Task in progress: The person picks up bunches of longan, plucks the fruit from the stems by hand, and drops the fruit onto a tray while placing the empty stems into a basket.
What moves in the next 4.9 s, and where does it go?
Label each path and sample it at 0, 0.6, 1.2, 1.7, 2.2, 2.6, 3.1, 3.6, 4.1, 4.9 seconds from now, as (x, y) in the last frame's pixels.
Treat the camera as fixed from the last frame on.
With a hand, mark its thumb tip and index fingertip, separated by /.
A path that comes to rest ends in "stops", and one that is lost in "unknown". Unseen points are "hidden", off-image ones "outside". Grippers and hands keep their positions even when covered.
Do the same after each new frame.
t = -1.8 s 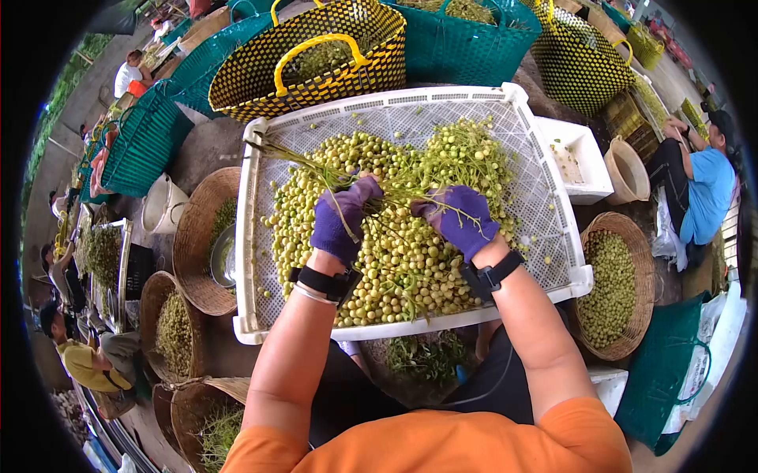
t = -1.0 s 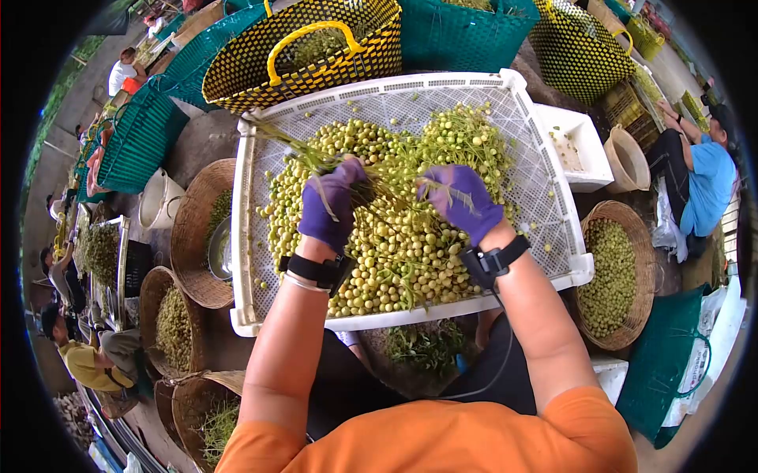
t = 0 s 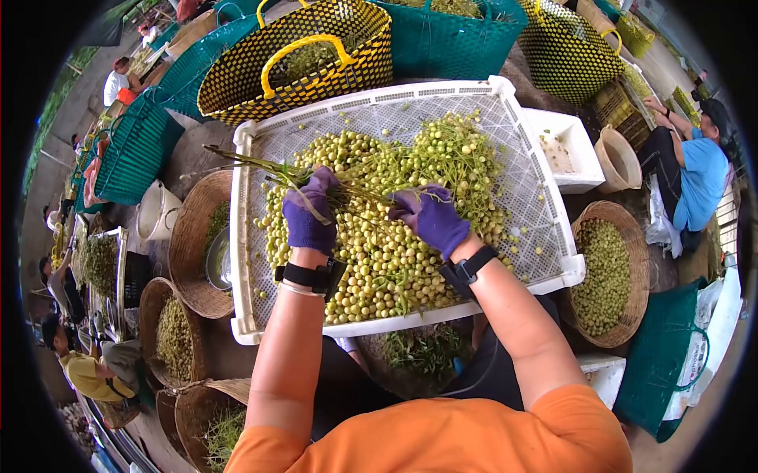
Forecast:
long-stemmed leafy longan bunch: (317, 186) (300, 185) (293, 184) (308, 186) (357, 197) (356, 195) (336, 195) (293, 217) (257, 214) (346, 221)
left hand: (331, 181)/(332, 186) (298, 176)/(307, 179) (294, 173)/(308, 180) (301, 170)/(314, 174) (365, 189)/(370, 198) (367, 188)/(375, 201) (326, 179)/(333, 176) (246, 175)/(263, 187) (276, 196)/(291, 201) (364, 226)/(359, 223)
right hand: (399, 214)/(391, 201) (411, 215)/(413, 206) (386, 202)/(397, 190) (405, 195)/(398, 177) (394, 202)/(382, 183) (398, 199)/(380, 170) (410, 199)/(400, 164) (377, 259)/(362, 247) (446, 224)/(433, 200) (413, 240)/(405, 229)

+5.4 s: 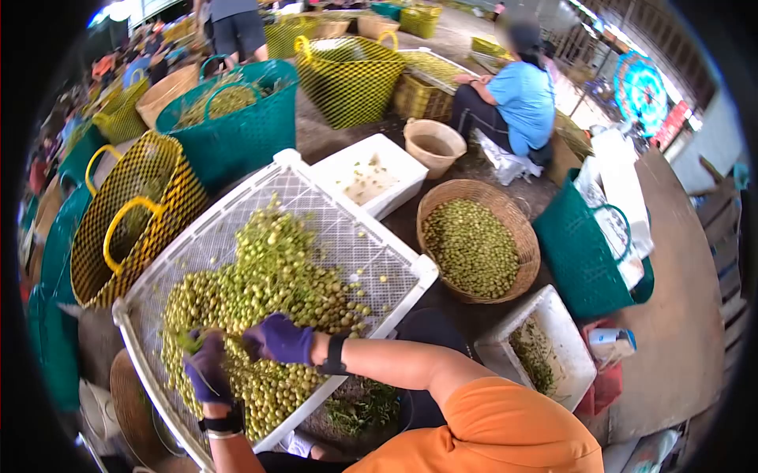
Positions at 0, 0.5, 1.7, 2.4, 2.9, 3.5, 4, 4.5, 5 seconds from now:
long-stemmed leafy longan bunch: (216, 351) (168, 363) (218, 337) (205, 342) (193, 347) (224, 337) (219, 337) (196, 346) (193, 345)
left hand: (210, 333)/(217, 333) (147, 345)/(156, 342) (233, 330)/(235, 334) (217, 330)/(222, 344) (208, 340)/(203, 322) (234, 332)/(232, 328) (231, 333)/(234, 335) (211, 334)/(213, 339) (208, 333)/(213, 346)
right hand: (259, 351)/(248, 342) (264, 306)/(244, 298) (235, 302)/(220, 264) (261, 309)/(265, 298) (238, 323)/(241, 318) (250, 330)/(243, 325) (253, 327)/(252, 313) (252, 342)/(248, 330) (264, 323)/(263, 317)

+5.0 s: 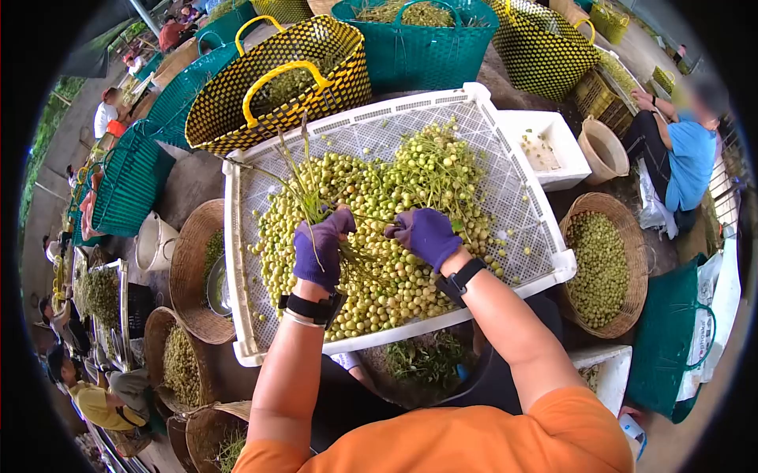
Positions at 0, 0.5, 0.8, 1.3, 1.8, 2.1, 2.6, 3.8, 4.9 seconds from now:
long-stemmed leafy longan bunch: (322, 222) (304, 220) (307, 222) (310, 225) (316, 223) (322, 227) (316, 225) (299, 235) (333, 241)
left hand: (347, 217)/(345, 232) (325, 209)/(331, 222) (335, 211)/(337, 227) (332, 211)/(345, 221) (329, 208)/(335, 223) (347, 223)/(352, 233) (336, 211)/(341, 223) (303, 204)/(312, 221) (325, 205)/(330, 224)
right hand: (402, 233)/(403, 227) (394, 229)/(388, 225) (412, 237)/(408, 223) (387, 231)/(398, 177) (386, 239)/(375, 217) (407, 238)/(394, 221) (419, 230)/(419, 228) (399, 240)/(389, 233) (401, 261)/(384, 237)

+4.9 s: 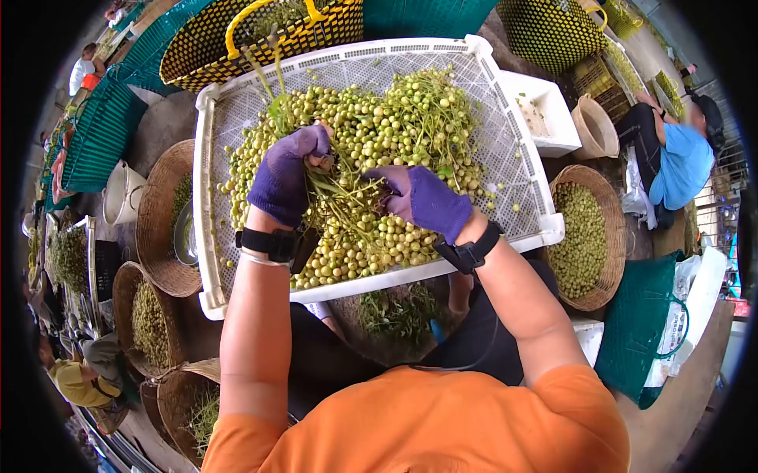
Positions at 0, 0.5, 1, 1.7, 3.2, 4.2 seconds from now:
long-stemmed leafy longan bunch: (317, 171) (311, 169) (288, 167) (277, 164) (127, 238) (233, 428)
left hand: (313, 128)/(316, 150) (314, 127)/(325, 147) (284, 122)/(282, 140) (276, 131)/(287, 153) (107, 218)/(112, 224) (242, 398)/(235, 409)
right hand: (391, 200)/(373, 172) (397, 196)/(375, 149) (425, 189)/(404, 142) (426, 124)/(403, 122) (365, 152)/(346, 127) (385, 152)/(375, 123)

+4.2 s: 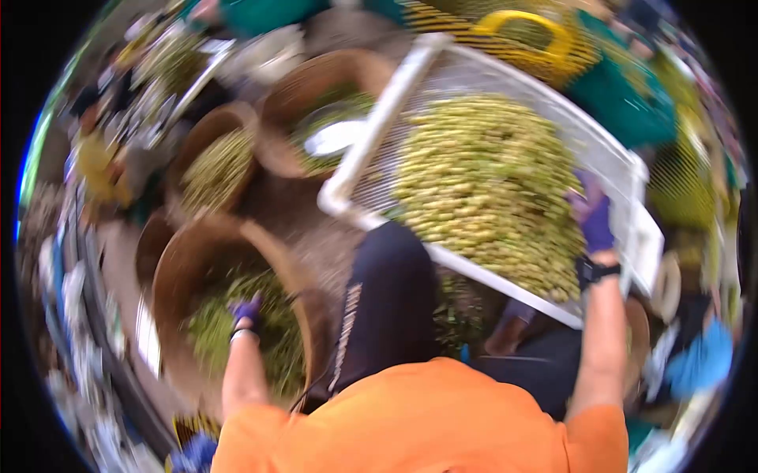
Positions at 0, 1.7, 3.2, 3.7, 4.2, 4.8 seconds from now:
long-stemmed leafy longan bunch: (246, 313) (333, 306) stops
short twiggy longan bunch: hidden (576, 207) (598, 213) (585, 217) (574, 219) (575, 214)
left hand: (259, 293)/(239, 297) (218, 356)/(212, 346) (588, 211)/(582, 209) (593, 213)/(587, 206) (579, 236)/(579, 220) (567, 218)/(564, 217)
right hand: (571, 196)/(576, 173) (579, 224)/(574, 215) (618, 230)/(616, 221) (592, 214)/(602, 197) (570, 233)/(579, 206) (583, 215)/(582, 210)

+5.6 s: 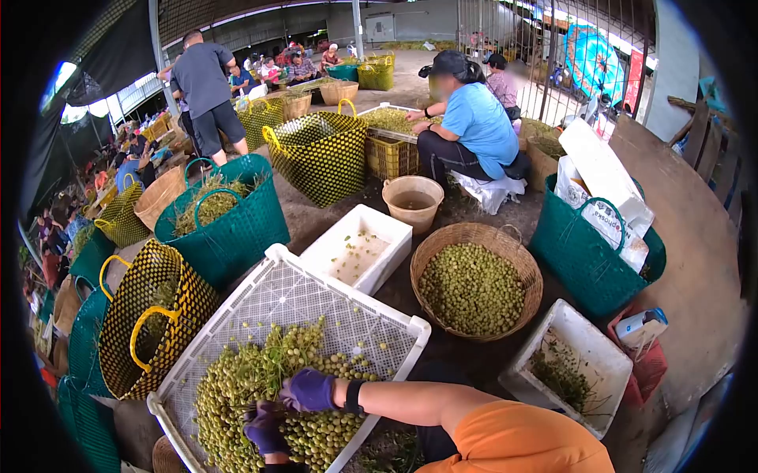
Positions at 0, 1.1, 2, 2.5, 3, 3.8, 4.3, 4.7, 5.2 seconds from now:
single round longan fruit: hidden hidden hidden hidden hidden hidden hidden (275, 371) (306, 241)
left hand: (265, 405)/(272, 404) (249, 399)/(256, 400) (256, 400)/(265, 403) (261, 404)/(262, 404) (257, 405)/(261, 405) (263, 402)/(265, 401) (278, 403)/(273, 394) (270, 401)/(271, 401) (270, 402)/(275, 402)
right hand: (299, 402)/(286, 396) (280, 377)/(266, 365) (285, 406)/(278, 394) (284, 412)/(267, 391) (280, 405)/(271, 375) (276, 391)/(261, 381) (277, 402)/(260, 388) (276, 368)/(266, 361) (313, 266)/(314, 240)

